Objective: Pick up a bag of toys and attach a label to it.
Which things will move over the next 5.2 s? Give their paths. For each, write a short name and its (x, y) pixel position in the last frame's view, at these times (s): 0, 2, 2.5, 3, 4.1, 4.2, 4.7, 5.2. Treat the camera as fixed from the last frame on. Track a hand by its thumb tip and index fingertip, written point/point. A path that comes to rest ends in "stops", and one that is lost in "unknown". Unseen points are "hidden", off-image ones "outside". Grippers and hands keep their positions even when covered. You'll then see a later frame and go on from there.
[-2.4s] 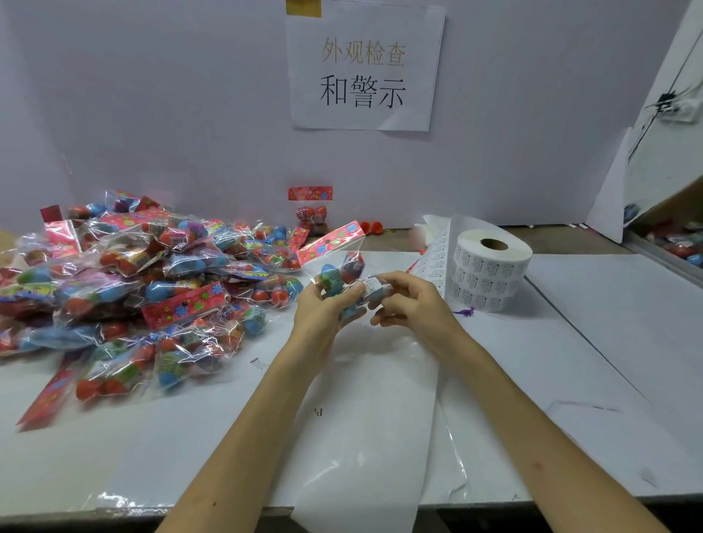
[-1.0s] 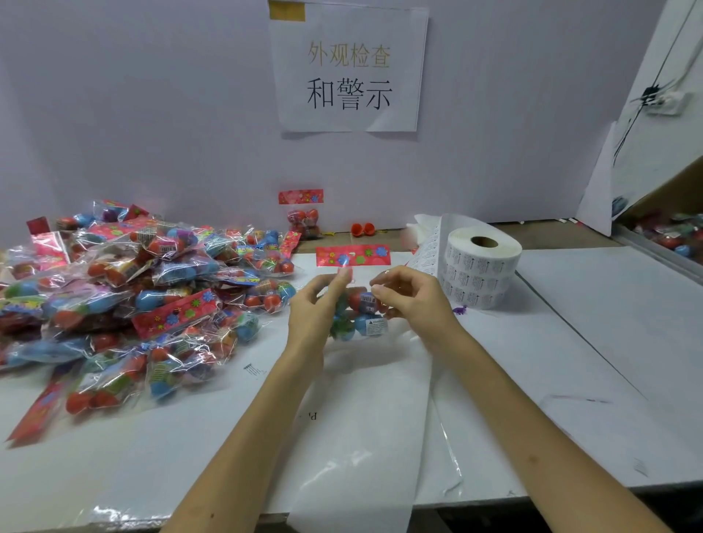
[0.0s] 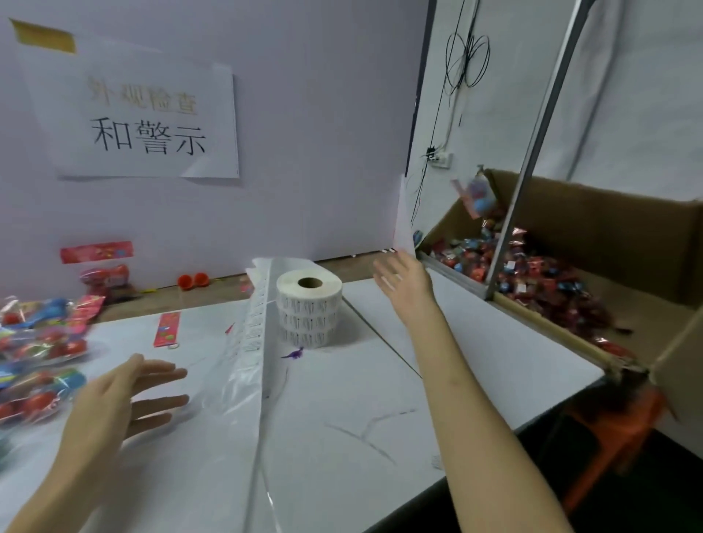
roll of white labels with trailing strip: (309, 306) (351, 263) (358, 258) (366, 254) stops
clear bag of toy eggs with red header: outside outside outside outside outside outside outside (187, 368)
pile of bagged toy eggs: (33, 357) (33, 357) (33, 357) (33, 357) (33, 357) (33, 357) outside outside
right hand: (397, 256)/(392, 254) (362, 272)/(366, 238) unknown

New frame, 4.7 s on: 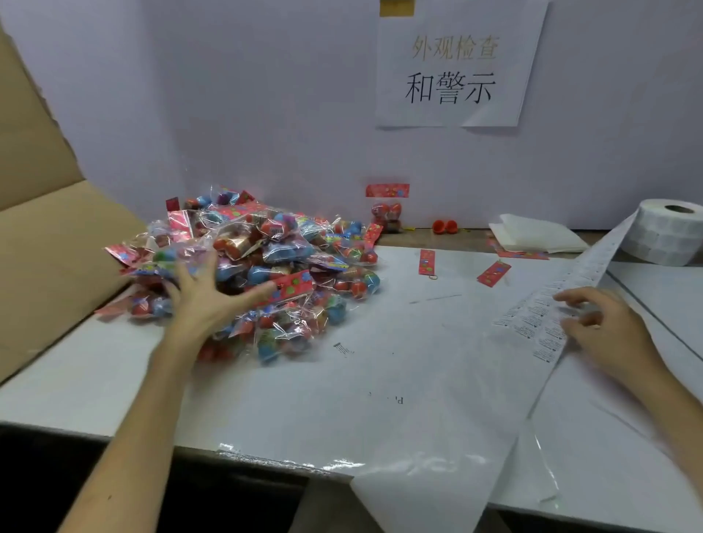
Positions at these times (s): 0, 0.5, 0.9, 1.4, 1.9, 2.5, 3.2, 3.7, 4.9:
clear bag of toy eggs with red header: (286, 319) (454, 298) (498, 303) (492, 295) (473, 277) (440, 284) (451, 306) (453, 312) (441, 306)
pile of bagged toy eggs: (247, 264) (285, 248) (308, 249) stops
left hand: (277, 289)/(214, 248) (425, 238)/(395, 230) (441, 297)/(440, 269) (419, 302)/(414, 274) (460, 293)/(451, 322) (436, 276)/(437, 285) (449, 301)/(451, 304) (447, 279)/(446, 290) (439, 299)/(435, 286)
right hand: (564, 325)/(554, 303) (565, 326)/(553, 305) (525, 301)/(525, 285) (478, 300)/(479, 287) (511, 269)/(476, 271) (471, 286)/(453, 290) (460, 293)/(457, 297) (462, 310)/(460, 299) (453, 299)/(452, 299)

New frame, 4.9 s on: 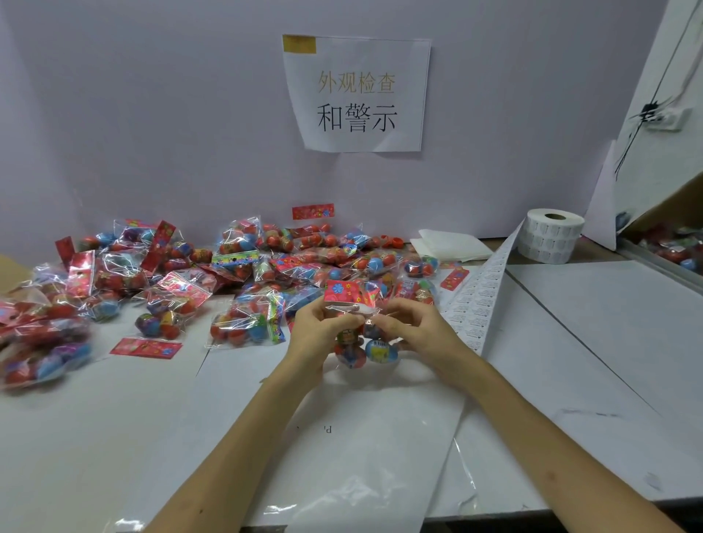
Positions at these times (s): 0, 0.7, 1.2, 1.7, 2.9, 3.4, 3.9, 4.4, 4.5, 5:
clear bag of toy eggs with red header: (361, 326) (370, 327) (368, 314) (366, 300) (350, 299) (346, 312) stops
left hand: (361, 318)/(356, 307) (349, 296)/(348, 295) (382, 309)/(371, 295) (356, 313)/(351, 294) (351, 309)/(341, 298) (328, 310)/(314, 277) (413, 352)/(417, 310) (426, 336)/(433, 321) (432, 321)/(427, 307) (433, 302)/(426, 300)
right hand: (372, 317)/(373, 317) (383, 312)/(388, 322) (391, 298)/(385, 299) (395, 298)/(393, 295) (398, 311)/(393, 303) (463, 299)/(501, 278) (427, 291)/(421, 304) (436, 303)/(428, 306) stops

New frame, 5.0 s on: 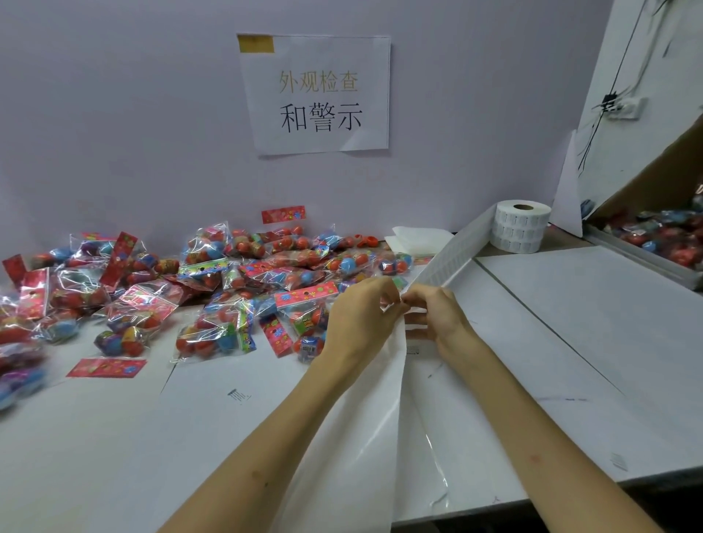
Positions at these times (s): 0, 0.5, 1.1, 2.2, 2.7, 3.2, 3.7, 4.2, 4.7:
clear bag of toy eggs with red header: (308, 316) (308, 316) (308, 316) (308, 316) (308, 316) (308, 316) (315, 328) (310, 281) (313, 285)
left hand: (403, 300)/(397, 298) (390, 294)/(387, 293) (387, 305)/(387, 298) (340, 291)/(334, 307) (341, 301)/(342, 285) (290, 289)/(289, 293) (315, 303)/(297, 343) (315, 286)/(316, 305) (345, 291)/(339, 291)
right hand: (404, 296)/(394, 302) (391, 306)/(384, 302) (395, 313)/(388, 308) (395, 277)/(395, 300) (361, 294)/(360, 292) (379, 288)/(375, 292) (390, 297)/(385, 298) (368, 293)/(376, 271) (357, 304)/(362, 272)

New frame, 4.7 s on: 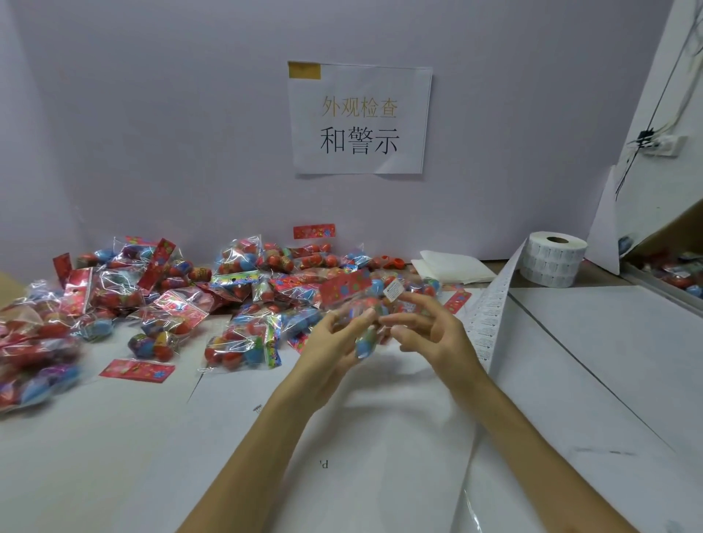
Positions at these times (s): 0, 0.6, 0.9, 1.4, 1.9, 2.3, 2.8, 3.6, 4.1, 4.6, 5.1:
clear bag of toy eggs with red header: (358, 308) (344, 303) (341, 303) (333, 301) (326, 307) (322, 308) (362, 318) (359, 322) (366, 322) stops
left hand: (379, 314)/(369, 313) (353, 314)/(350, 314) (356, 315)/(351, 316) (366, 320)/(346, 313) (360, 319)/(332, 313) (359, 323)/(337, 314) (389, 340)/(373, 321) (379, 331)/(363, 326) (393, 348)/(362, 329) (387, 337)/(370, 325) (383, 341)/(374, 324)
right hand: (390, 328)/(397, 296) (410, 315)/(383, 314) (405, 321)/(380, 319) (394, 331)/(376, 320) (387, 338)/(370, 324) (389, 335)/(383, 324) (398, 322)/(393, 335) (385, 338)/(388, 333) (395, 328)/(393, 340) (394, 327)/(394, 343) (386, 335)/(389, 339)

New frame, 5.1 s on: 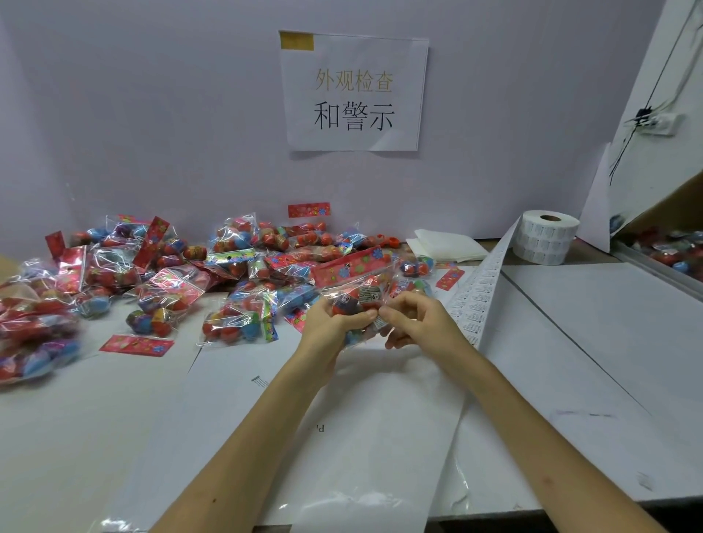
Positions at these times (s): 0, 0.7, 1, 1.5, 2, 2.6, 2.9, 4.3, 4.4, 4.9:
clear bag of toy eggs with red header: (358, 292) (354, 284) (355, 287) (362, 281) (363, 281) (390, 301) (382, 312) hidden hidden hidden
left hand: (377, 315)/(368, 299) (380, 308)/(361, 295) (376, 298)/(368, 300) (379, 302)/(364, 286) (374, 297)/(365, 288) (396, 301)/(387, 309) (369, 306)/(383, 308) (357, 304)/(369, 311) (370, 308)/(378, 314) (367, 320)/(377, 323)
right hand: (380, 309)/(383, 313) (384, 301)/(383, 309) (391, 298)/(386, 307) (389, 298)/(390, 310) (382, 309)/(387, 307) (399, 295)/(397, 296) (394, 299)/(392, 303) (559, 256)/(555, 244) (529, 257)/(520, 248) (412, 283)/(426, 284)

